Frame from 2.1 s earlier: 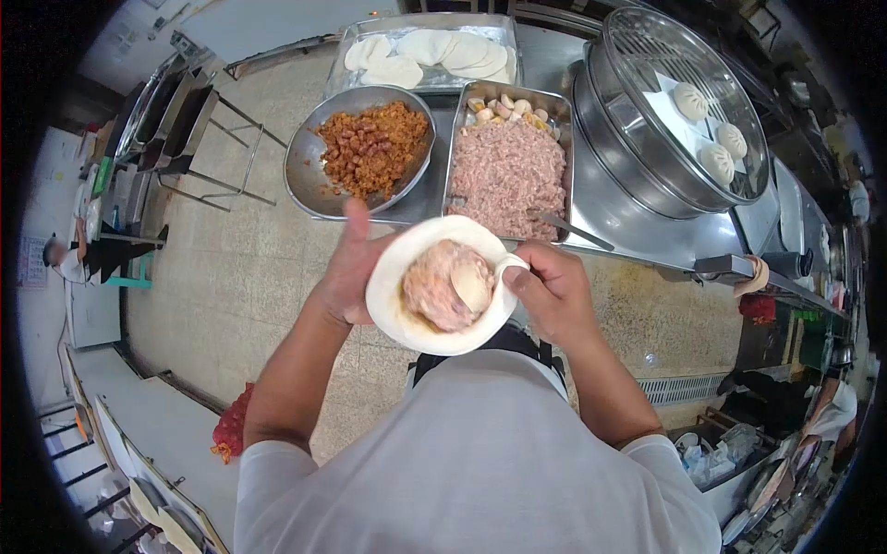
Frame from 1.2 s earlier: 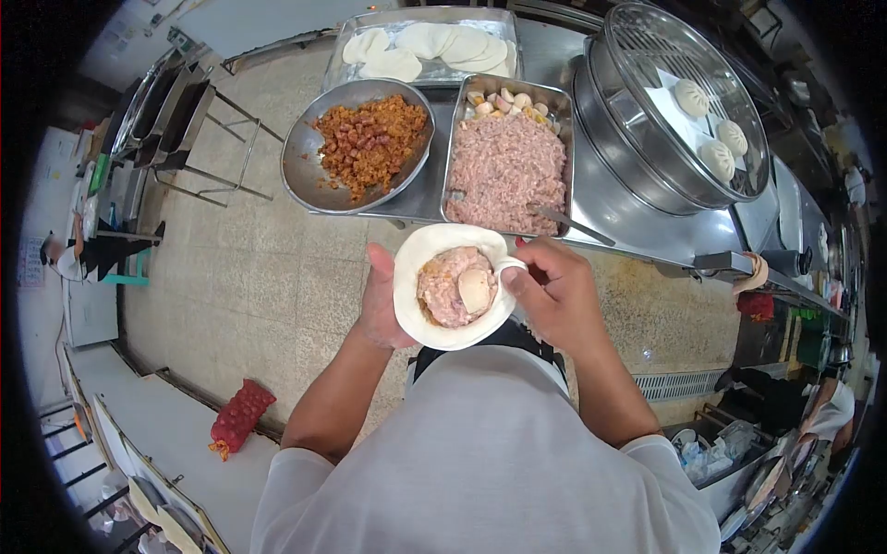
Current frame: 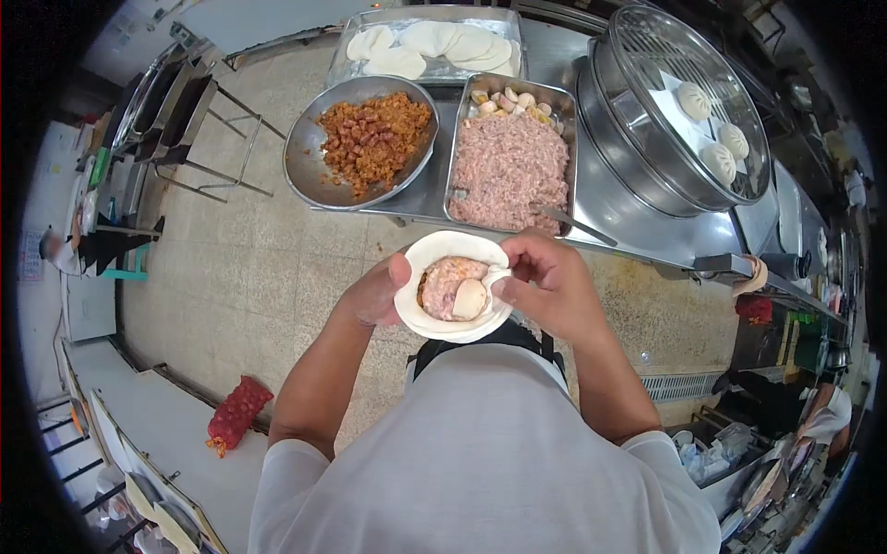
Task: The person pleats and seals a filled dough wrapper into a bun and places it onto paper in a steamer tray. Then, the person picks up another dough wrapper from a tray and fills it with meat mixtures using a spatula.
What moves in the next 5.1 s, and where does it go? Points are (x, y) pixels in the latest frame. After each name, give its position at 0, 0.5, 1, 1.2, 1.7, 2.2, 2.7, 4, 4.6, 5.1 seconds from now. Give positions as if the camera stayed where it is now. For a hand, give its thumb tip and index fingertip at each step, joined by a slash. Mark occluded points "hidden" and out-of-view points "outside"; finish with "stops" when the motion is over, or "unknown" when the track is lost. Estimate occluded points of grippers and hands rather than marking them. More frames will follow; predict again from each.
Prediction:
left hand: (387, 256)/(467, 247) (420, 267)/(469, 237) (467, 277)/(483, 231) (466, 284)/(484, 235) (475, 302)/(488, 263) (469, 306)/(485, 271) (382, 238)/(464, 230) (382, 252)/(461, 224) (376, 251)/(470, 235) (375, 243)/(476, 244)
right hand: (499, 272)/(503, 266) (505, 273)/(509, 260) (512, 263)/(516, 248) (499, 271)/(502, 260) (497, 277)/(503, 270) (495, 279)/(495, 269) (489, 270)/(493, 244) (494, 273)/(499, 261) (495, 284)/(495, 259) (495, 284)/(501, 278)

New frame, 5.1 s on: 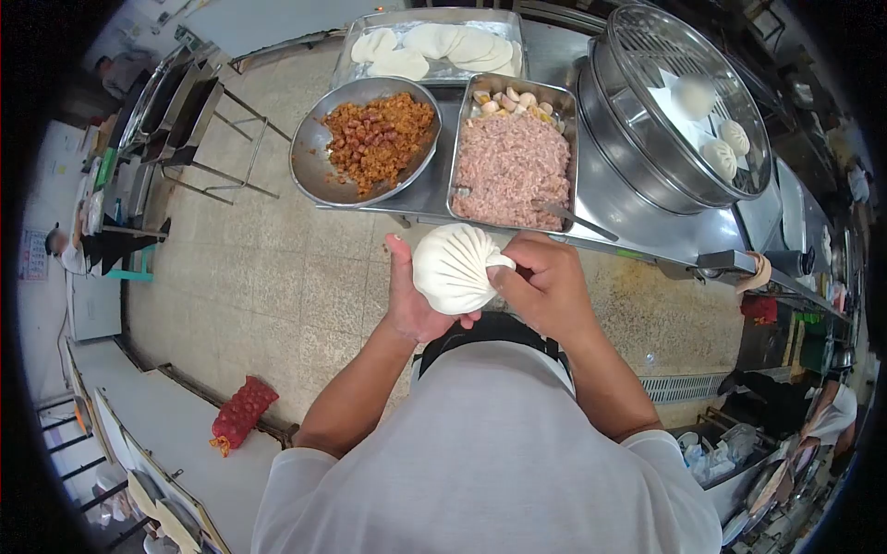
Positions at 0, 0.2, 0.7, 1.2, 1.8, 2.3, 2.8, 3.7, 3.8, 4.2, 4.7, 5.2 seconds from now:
filled pleated dough bun: (456, 269) (451, 268) (456, 277) (443, 263) (384, 266) (393, 285) (500, 289) (435, 235) (420, 230) (425, 240) (496, 259) (561, 283)
left hand: (378, 235)/(477, 237) (362, 239)/(467, 221) (383, 240)/(468, 227) (376, 226)/(466, 232) (319, 234)/(411, 215) (351, 229)/(433, 236) (419, 234)/(512, 226) (391, 181)/(474, 189) (382, 174)/(466, 189) (386, 177)/(472, 202) (435, 194)/(532, 214) (491, 219)/(585, 231)
right hand: (496, 273)/(501, 268) (493, 276)/(498, 253) (493, 285)/(492, 273) (475, 261)/(486, 252) (412, 284)/(410, 265) (416, 293)/(409, 282) (540, 320)/(546, 306) (454, 260)/(455, 242) (438, 256)/(440, 239) (434, 266)/(433, 247) (521, 273)/(527, 254) (593, 293)/(604, 280)

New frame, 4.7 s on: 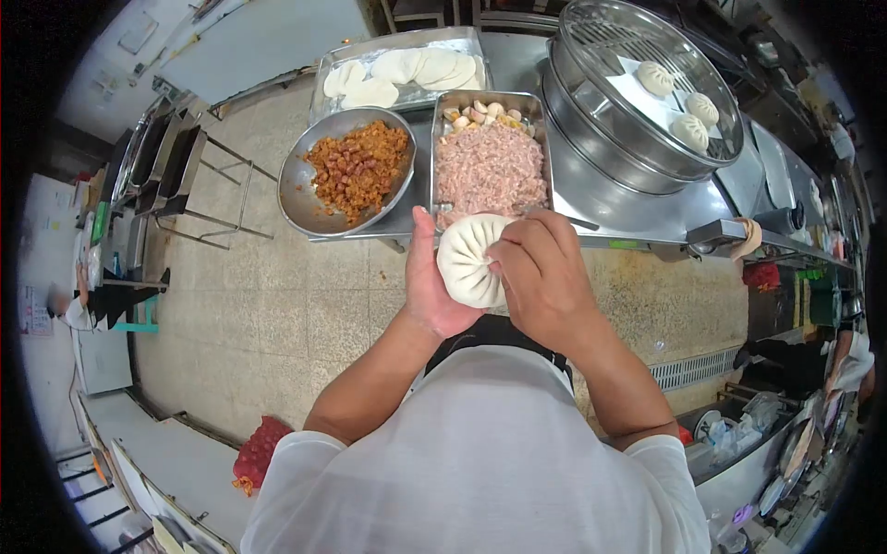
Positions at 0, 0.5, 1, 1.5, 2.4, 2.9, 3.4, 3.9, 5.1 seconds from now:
filled pleated dough bun: (475, 260) (531, 272) (469, 235) (431, 224) (472, 242) (452, 232) (486, 169) (474, 158) (747, 171)
white paper square: hidden hidden hidden hidden (625, 84) (625, 84) (625, 84) (625, 84) (618, 113)
left hand: (412, 210)/(503, 213) (465, 225)/(558, 221) (390, 192)/(479, 182) (365, 175)/(445, 171) (400, 194)/(486, 186) (381, 184)/(467, 178) (416, 147)/(468, 129) (406, 145)/(453, 128) (630, 106)/(608, 88)
right hand: (499, 270)/(501, 250) (572, 277)/(580, 263) (550, 290)/(589, 281) unknown

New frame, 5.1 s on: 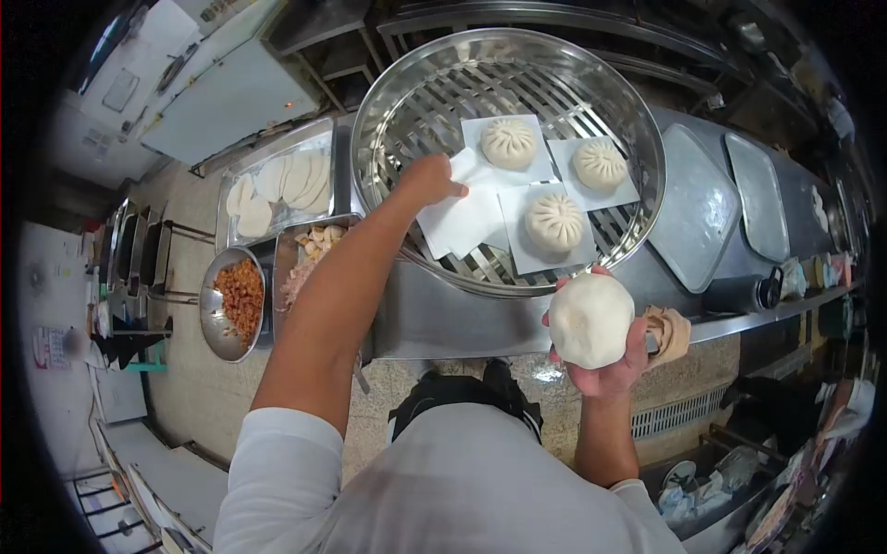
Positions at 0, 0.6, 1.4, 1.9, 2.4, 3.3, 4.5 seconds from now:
filled pleated dough bun: (592, 320) (566, 255) (566, 88) (506, 142) stops
pleated dough bun on paper square: (509, 143) (509, 143) (542, 114) (561, 99) (553, 106) (562, 101) (562, 101)
white paper square: (468, 201) (477, 165) (523, 129) (528, 171) stops
left hand: (464, 201)/(444, 176) (457, 163)/(446, 134) (521, 105)/(536, 92) (462, 78)/(460, 74) (405, 126)/(407, 120) (198, 384)/(209, 370) (170, 334)/(185, 325)
right hand: (653, 325)/(593, 267) (586, 278)/(594, 207) (557, 115)/(564, 64) (560, 115)/(550, 79) (564, 128)/(545, 86) (218, 355)/(215, 348) (278, 163)/(285, 157)

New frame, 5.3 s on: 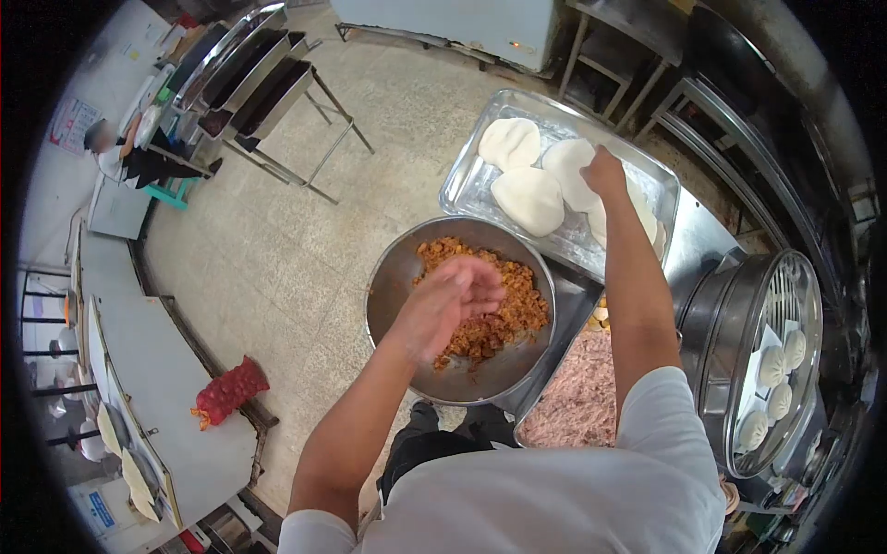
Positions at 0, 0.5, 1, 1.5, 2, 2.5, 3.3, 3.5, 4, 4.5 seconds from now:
round dough wrapper: (570, 172) (568, 170) (558, 174) (552, 180) (546, 187) (545, 211) (451, 162) (421, 203) (399, 268) (406, 297)
round dough wrapper: hidden hidden (586, 188) (583, 193) (578, 189) (586, 204) (563, 164) stops
left hand: (462, 268)/(486, 268) (552, 160)/(547, 165) (538, 148)/(546, 158) (553, 167)/(544, 159) (557, 164)/(547, 162) (554, 165)/(567, 170) (392, 170)/(438, 131) (387, 191)/(419, 179) (320, 268)/(384, 221) (355, 305)/(397, 265)
right hand: (586, 166)/(589, 157) (576, 169)/(585, 159) (588, 163)/(596, 152) (558, 142)/(573, 144) (564, 169)/(568, 157) (571, 182)/(569, 168) (626, 163)/(625, 173) (624, 188)/(640, 197) (618, 187)/(626, 185) (603, 184)/(614, 181)

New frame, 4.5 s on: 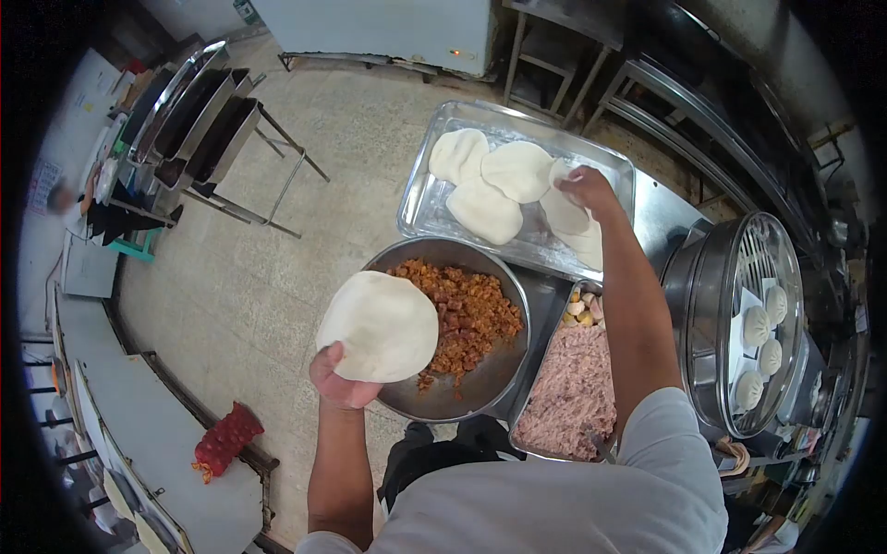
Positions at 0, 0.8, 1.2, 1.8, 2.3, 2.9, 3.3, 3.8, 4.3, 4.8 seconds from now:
round dough wrapper: (378, 327) (344, 357) (352, 356) (364, 354) (354, 331) (257, 316) (290, 284) (389, 168) (453, 222) (453, 222)
round dough wrapper: (564, 202) (566, 200) (533, 196) (537, 205) stops
left hand: (331, 345)/(364, 298) (270, 374)/(313, 322) unknown
right hand: (557, 182)/(568, 176) (572, 190)/(582, 182) (499, 233)/(506, 214) (570, 181)/(591, 169) (566, 161)/(577, 157) (250, 313)/(254, 303) (261, 281)/(280, 266) (352, 145)/(394, 138) (395, 170)/(410, 186) (436, 147)/(442, 162)

